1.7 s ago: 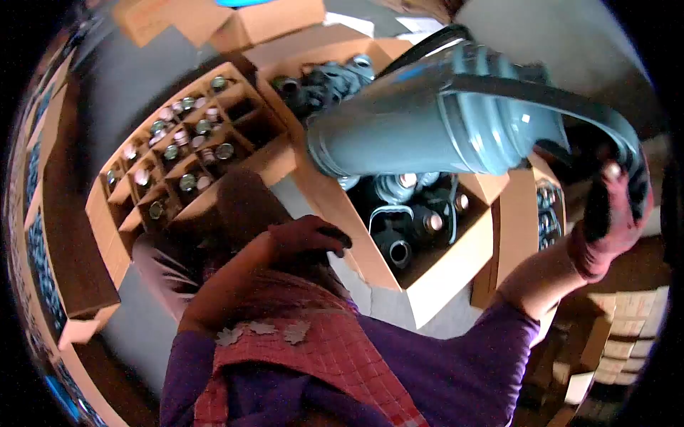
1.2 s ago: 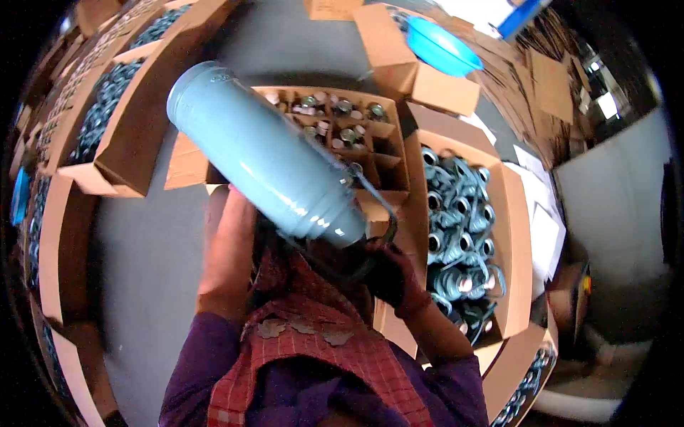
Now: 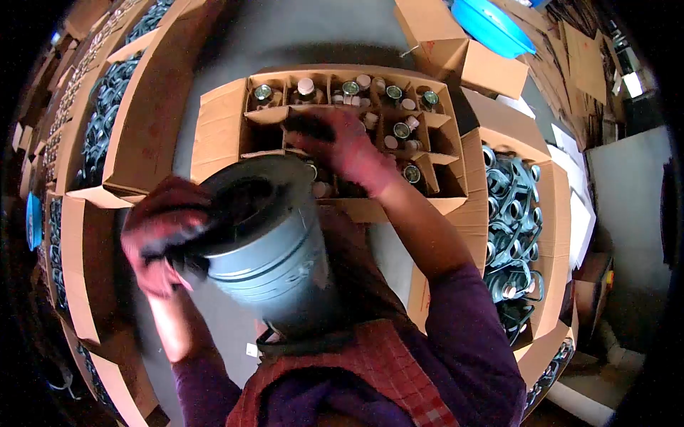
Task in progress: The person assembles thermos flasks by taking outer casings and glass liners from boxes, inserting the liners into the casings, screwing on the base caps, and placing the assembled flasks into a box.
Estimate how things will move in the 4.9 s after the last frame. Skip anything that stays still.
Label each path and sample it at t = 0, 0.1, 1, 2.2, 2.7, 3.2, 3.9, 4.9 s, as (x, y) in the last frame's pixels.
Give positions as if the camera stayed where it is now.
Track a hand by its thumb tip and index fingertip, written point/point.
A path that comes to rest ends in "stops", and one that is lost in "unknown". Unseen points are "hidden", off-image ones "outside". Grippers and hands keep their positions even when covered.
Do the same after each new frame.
blue-grey thermos casing: (280, 267) (268, 263) (331, 300) (331, 300) (331, 300) (358, 295) (367, 300) (359, 308)
round blue-grey base cap: (251, 203) (228, 204) (217, 151) (154, 191) (211, 111) (364, 194) (368, 193) hidden
silvered glass liner: (311, 171) (311, 171) (305, 177) (309, 105) (343, 214) hidden hidden hidden
left hand: (189, 263)/(198, 216) (184, 241)/(174, 199) (210, 172)/(204, 136) (180, 149)/(195, 129) (171, 162)/(172, 119) (345, 296)/(352, 222) (326, 266)/(333, 195) (374, 242)/(362, 176)
right hand: (294, 148)/(296, 126) (305, 162)/(314, 148) (297, 189)/(299, 162) outside (375, 188)/(351, 162) (422, 193)/(402, 162) (414, 189)/(412, 163) (433, 152)/(373, 133)

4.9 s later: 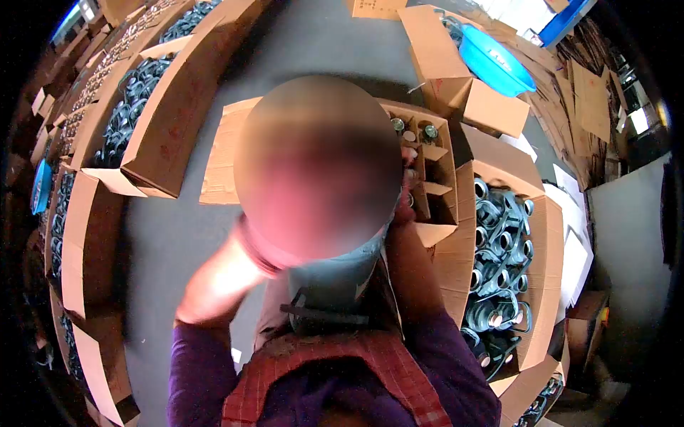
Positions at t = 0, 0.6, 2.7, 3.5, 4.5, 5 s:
blue-grey thermos casing: (333, 280) (330, 255) (484, 269) (526, 346) (488, 330) (476, 320)
round blue-grey base cap: hidden (342, 188) (504, 210) (510, 296) hidden hidden
left hand: (350, 223)/(347, 173) (326, 217)/(319, 179) (441, 238)/(449, 236) (475, 361)/(481, 343) (451, 378)/(456, 365) (443, 372)/(449, 360)
right hand: (409, 165)/(364, 149) (432, 158)/(374, 140) (472, 370)/(494, 364) (535, 399)/(546, 391) (504, 338)/(522, 316) (475, 369)/(491, 359)

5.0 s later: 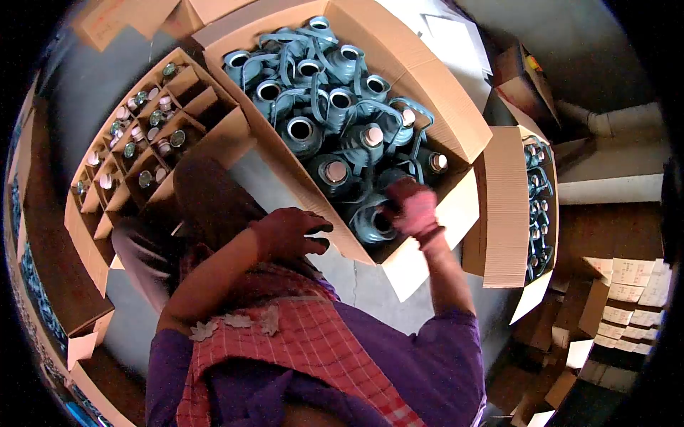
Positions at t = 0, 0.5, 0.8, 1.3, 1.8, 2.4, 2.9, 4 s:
blue-grey thermos casing: (373, 222) (239, 107) (95, 197) (107, 256) (107, 258) (74, 263) (81, 260) (85, 283)
round blue-grey base cap: hidden (180, 233) (24, 200) (42, 257) (59, 228) (44, 225) (48, 234) (39, 249)
left hand: (323, 250)/(328, 229) (239, 204)/(266, 183) (76, 213)/(82, 179) unknown

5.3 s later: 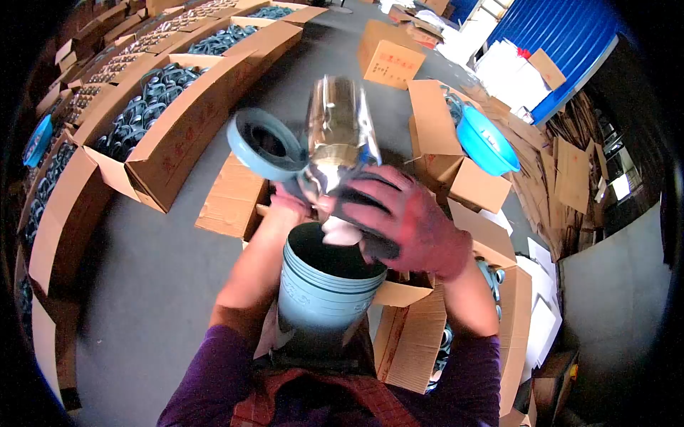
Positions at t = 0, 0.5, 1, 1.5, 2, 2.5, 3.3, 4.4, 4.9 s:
blue-grey thermos casing: (326, 294) (326, 294) (326, 294) (349, 307) (348, 308) (350, 310) (349, 307) (336, 296) (344, 291)
round blue-grey base cap: (266, 143) (247, 182) (358, 234) (378, 248) (376, 247) (378, 248) (374, 246) (361, 239) (365, 236)
silvered glass liner: (340, 139) (353, 243) (367, 268) hidden hidden hidden hidden hidden hidden
left hand: (300, 138)/(328, 131) (281, 183)/(308, 181) (328, 252)/(317, 202) (355, 254)/(353, 230) (357, 261)/(351, 236) (357, 287)/(361, 246) (335, 244)/(342, 240) (350, 267)/(361, 232) (345, 242)/(343, 227)
right hand: (366, 230)/(352, 183) (404, 249)/(373, 209) (408, 233)/(402, 211) (421, 229)/(403, 231) (419, 238)/(406, 236) (412, 241)/(407, 236) (422, 243)/(410, 235) (390, 241)/(384, 222) (412, 239)/(386, 218)

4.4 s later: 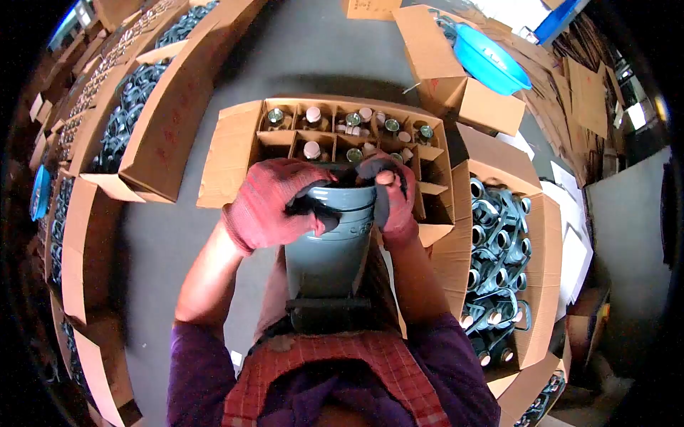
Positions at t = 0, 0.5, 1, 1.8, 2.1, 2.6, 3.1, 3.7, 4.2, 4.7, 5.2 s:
blue-grey thermos casing: (326, 256) (330, 251) (337, 259) (379, 282) (404, 286) (468, 236) (483, 236) (447, 377) (493, 347) stops
blue-grey thermos casing: (516, 280) (516, 280) (516, 280) (516, 280) (516, 280) (516, 280) (516, 280) (516, 280) (516, 280) (520, 281) (536, 273)
round blue-grey base cap: (337, 187) (339, 183) (363, 181) (433, 259) (472, 250) (577, 201) (588, 208) hidden hidden hidden hidden
left hand: (325, 224)/(331, 180) (307, 197)/(315, 177) (338, 233)/(345, 186) (358, 238)/(365, 227) (363, 322)/(364, 284) (416, 253)/(426, 258) (457, 275)/(464, 272) (485, 362)/(491, 357) (509, 341)/(509, 333) (470, 281)/(471, 277) (481, 241)/(484, 249)
right hand: (375, 183)/(367, 161) (399, 177)/(366, 156) (420, 160)/(358, 151) (446, 267)/(457, 244) (475, 250)/(477, 236) (488, 367)/(509, 337) (440, 347)/(444, 344) (483, 349)/(484, 348) (498, 350)/(498, 346) (515, 271)/(515, 278) (514, 370)/(526, 338)

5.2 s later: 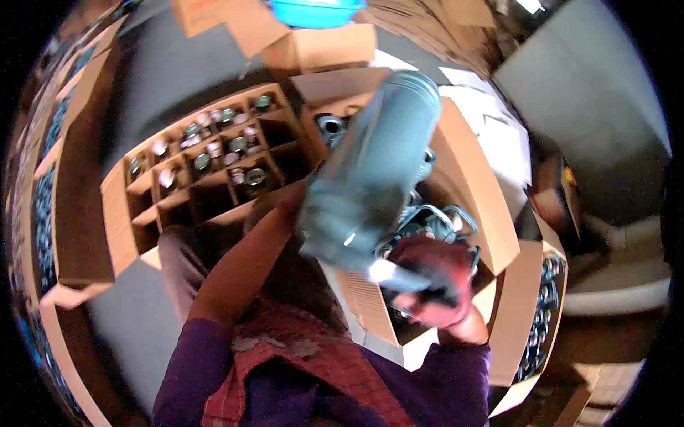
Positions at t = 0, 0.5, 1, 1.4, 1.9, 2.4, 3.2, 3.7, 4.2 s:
blue-grey thermos casing: (369, 171) (223, 245) (144, 249) (144, 249) (141, 240) (147, 247) stops
round blue-grey base cap: (411, 88) (180, 173) (109, 198) (109, 198) (114, 180) (111, 166) (141, 165) (57, 178) (68, 195)
silvered glass liner: (255, 177) hidden hidden hidden hidden (251, 179) (219, 162) (114, 137) (146, 212)
left hand: (328, 173)/(344, 179) (206, 229)/(221, 220) (51, 238)/(71, 181) (69, 246)/(76, 207) (113, 193)/(116, 171) (96, 180)/(94, 168) (143, 174)/(154, 166) (84, 147)/(96, 132) (85, 186)/(94, 164)
right hand: (398, 309)/(396, 258) (202, 166)/(223, 151) (168, 174)/(167, 159) (186, 167)/(192, 155) (230, 183)/(240, 172) (244, 181)/(248, 164) (212, 158)/(201, 115) (103, 122)/(94, 103) (144, 211)/(127, 200)

